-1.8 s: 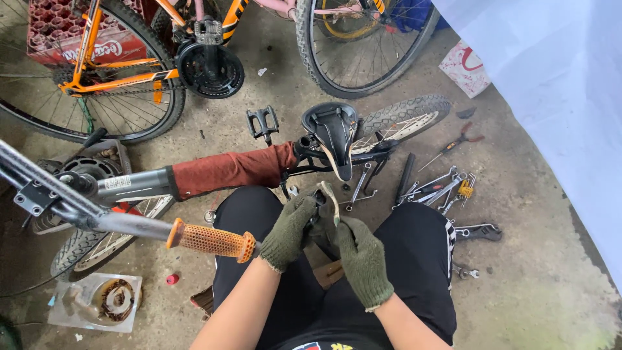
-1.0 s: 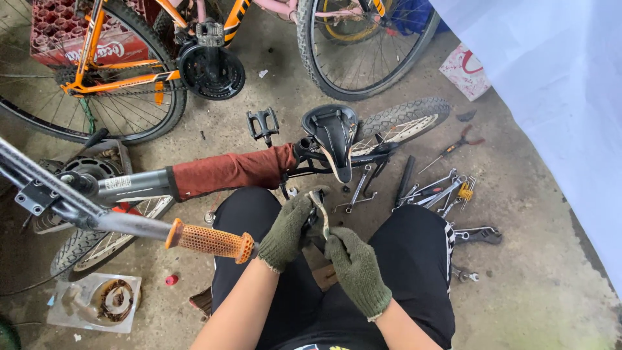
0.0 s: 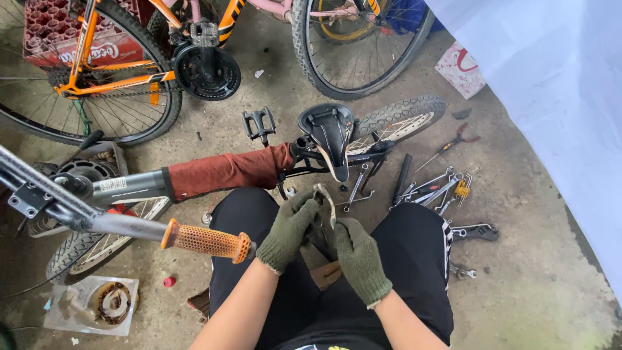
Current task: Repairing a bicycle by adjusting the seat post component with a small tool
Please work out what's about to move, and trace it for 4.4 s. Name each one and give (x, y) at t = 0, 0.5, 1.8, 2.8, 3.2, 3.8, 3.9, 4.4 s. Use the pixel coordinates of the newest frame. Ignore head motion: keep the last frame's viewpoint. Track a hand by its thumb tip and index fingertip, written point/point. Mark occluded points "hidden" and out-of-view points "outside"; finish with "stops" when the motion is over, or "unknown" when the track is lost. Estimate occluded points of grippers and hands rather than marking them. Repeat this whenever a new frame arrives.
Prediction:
right hand: (335, 233)/(332, 225) (333, 241)/(329, 231) (334, 232)/(330, 229) (333, 232)/(328, 227) (328, 235)/(323, 234) (328, 236)/(322, 234) (330, 232)/(325, 228) (328, 237)/(324, 235)

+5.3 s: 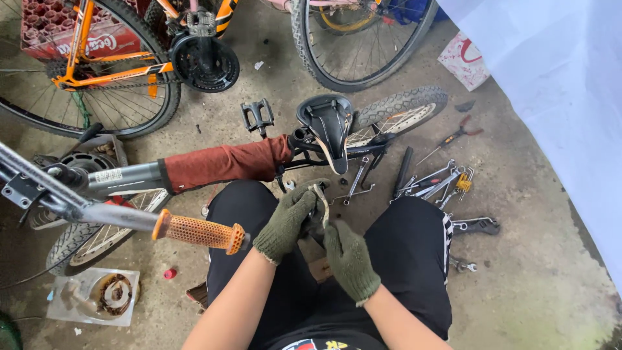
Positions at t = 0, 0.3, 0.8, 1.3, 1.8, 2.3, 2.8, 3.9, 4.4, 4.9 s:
curved silver wrench: (327, 210) (326, 210) (346, 208) (354, 199) (355, 190) (346, 193) (336, 205) (344, 212) (346, 202) (344, 215)
black seat post with clamp: (315, 217) (314, 215) (311, 211) (327, 212) (334, 207) (330, 208) (322, 217) (327, 217) stops
left hand: (312, 196)/(323, 187) (312, 195)/(322, 192) (310, 189)/(320, 178) (343, 213)/(338, 203) (342, 213)/(340, 197) (344, 214)/(341, 198) (320, 197)/(327, 192) (324, 192)/(334, 189) (334, 200)/(342, 196) (325, 195)/(332, 187)
right hand: (327, 232)/(324, 229) (316, 246)/(323, 219) (329, 229)/(336, 219) (336, 220)/(338, 206) (352, 207)/(346, 212) (349, 208)/(353, 226) (338, 229)/(332, 227) (344, 233)/(339, 236) (345, 230)/(341, 231) (344, 239)/(339, 240)

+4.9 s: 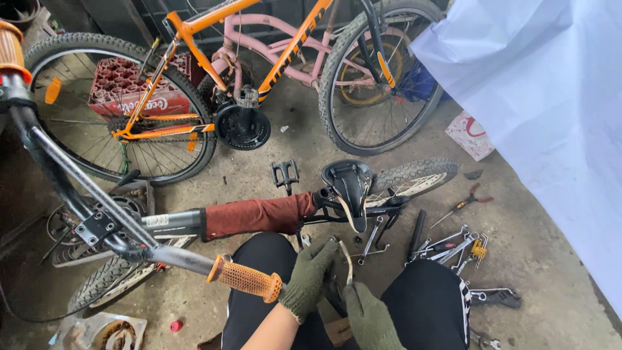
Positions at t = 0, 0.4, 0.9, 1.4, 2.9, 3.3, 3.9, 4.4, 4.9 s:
left hand: (333, 248)/(340, 240) (332, 246)/(342, 242) (341, 251)/(348, 248) (329, 245)/(338, 242) (338, 250)/(345, 250) (338, 249)/(345, 247) (342, 255)/(350, 253) (328, 246)/(336, 248) (337, 251)/(345, 253)

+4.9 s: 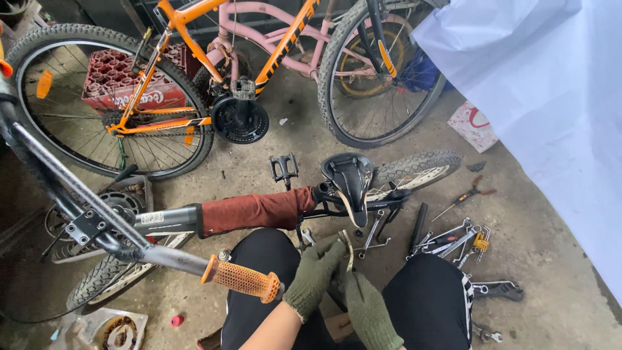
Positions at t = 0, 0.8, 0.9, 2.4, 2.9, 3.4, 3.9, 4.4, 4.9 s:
left hand: (338, 244)/(347, 246) (341, 244)/(349, 243) (335, 243)/(343, 239) (339, 244)/(347, 244) (334, 240)/(342, 248) (339, 245)/(344, 240) (330, 238)/(336, 234) (339, 246)/(347, 241) (330, 240)/(338, 237)
right hand: (350, 283)/(342, 281) (349, 281)/(340, 287) (348, 288)/(341, 289) (350, 281)/(345, 284) (347, 286)/(340, 293) (346, 279)/(339, 284) (343, 286)/(335, 290) (344, 281)/(338, 279) (338, 284)/(330, 290)

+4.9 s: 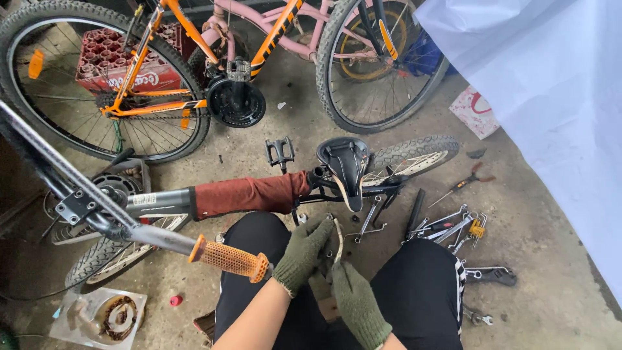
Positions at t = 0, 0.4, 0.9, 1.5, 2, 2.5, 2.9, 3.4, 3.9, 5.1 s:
curved silver wrench: (340, 246) (340, 247) (346, 237) (347, 240) (344, 241) (347, 241) (348, 238) (347, 238) (368, 233) (357, 233)
black seat post with clamp: (327, 250) (326, 249) (332, 252) (332, 253) (330, 251) (332, 252) (333, 254) (332, 252) (340, 254) (334, 252)
left hand: (329, 226)/(337, 223) (328, 224)/(335, 226) (337, 232)/(343, 224) (337, 232)/(339, 222) (334, 224)/(339, 218) (335, 228)/(342, 220) (337, 229)/(345, 224) (334, 226)/(342, 227) (345, 241)/(349, 233) (334, 229)/(342, 221)
right hand: (337, 269)/(329, 275) (334, 272)/(329, 275) (339, 264)/(333, 267) (340, 264)/(334, 266) (338, 264)/(333, 266) (339, 265)/(333, 269) (340, 268)/(335, 263) (340, 263)/(335, 269) (349, 256)/(356, 245) (350, 267)/(346, 266)

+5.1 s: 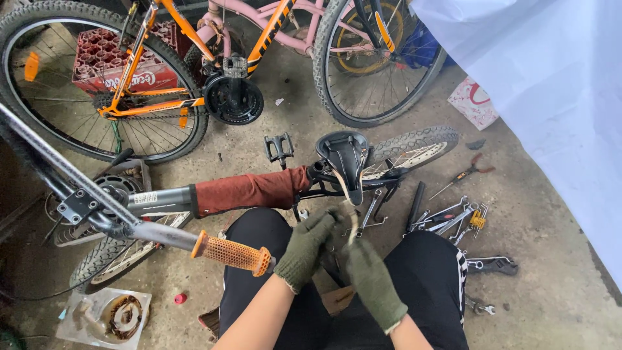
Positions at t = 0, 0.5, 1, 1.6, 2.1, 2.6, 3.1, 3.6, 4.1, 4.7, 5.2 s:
curved silver wrench: (355, 227) (339, 242) (340, 233) (343, 233) (336, 234) (341, 229) (337, 235) (340, 232) (341, 232) (342, 230) (335, 237)
left hand: (332, 223)/(339, 215) (317, 214)/(328, 212) (324, 217)/(332, 216) (326, 217)/(334, 224) (321, 213)/(330, 214) (327, 216)/(336, 218) (325, 216)/(333, 217) (325, 215)/(334, 214) (327, 214)/(335, 213) (330, 217)/(338, 217) (321, 213)/(333, 216)
right hand: (349, 261)/(345, 260) (341, 264)/(336, 269) (340, 257)/(336, 257) (340, 259)/(337, 257) (335, 259)/(333, 258) (336, 257)/(336, 251) (336, 258)/(333, 256) (338, 257)/(334, 255) (338, 256)/(334, 254) (338, 254)/(335, 255) (334, 261)/(331, 262)

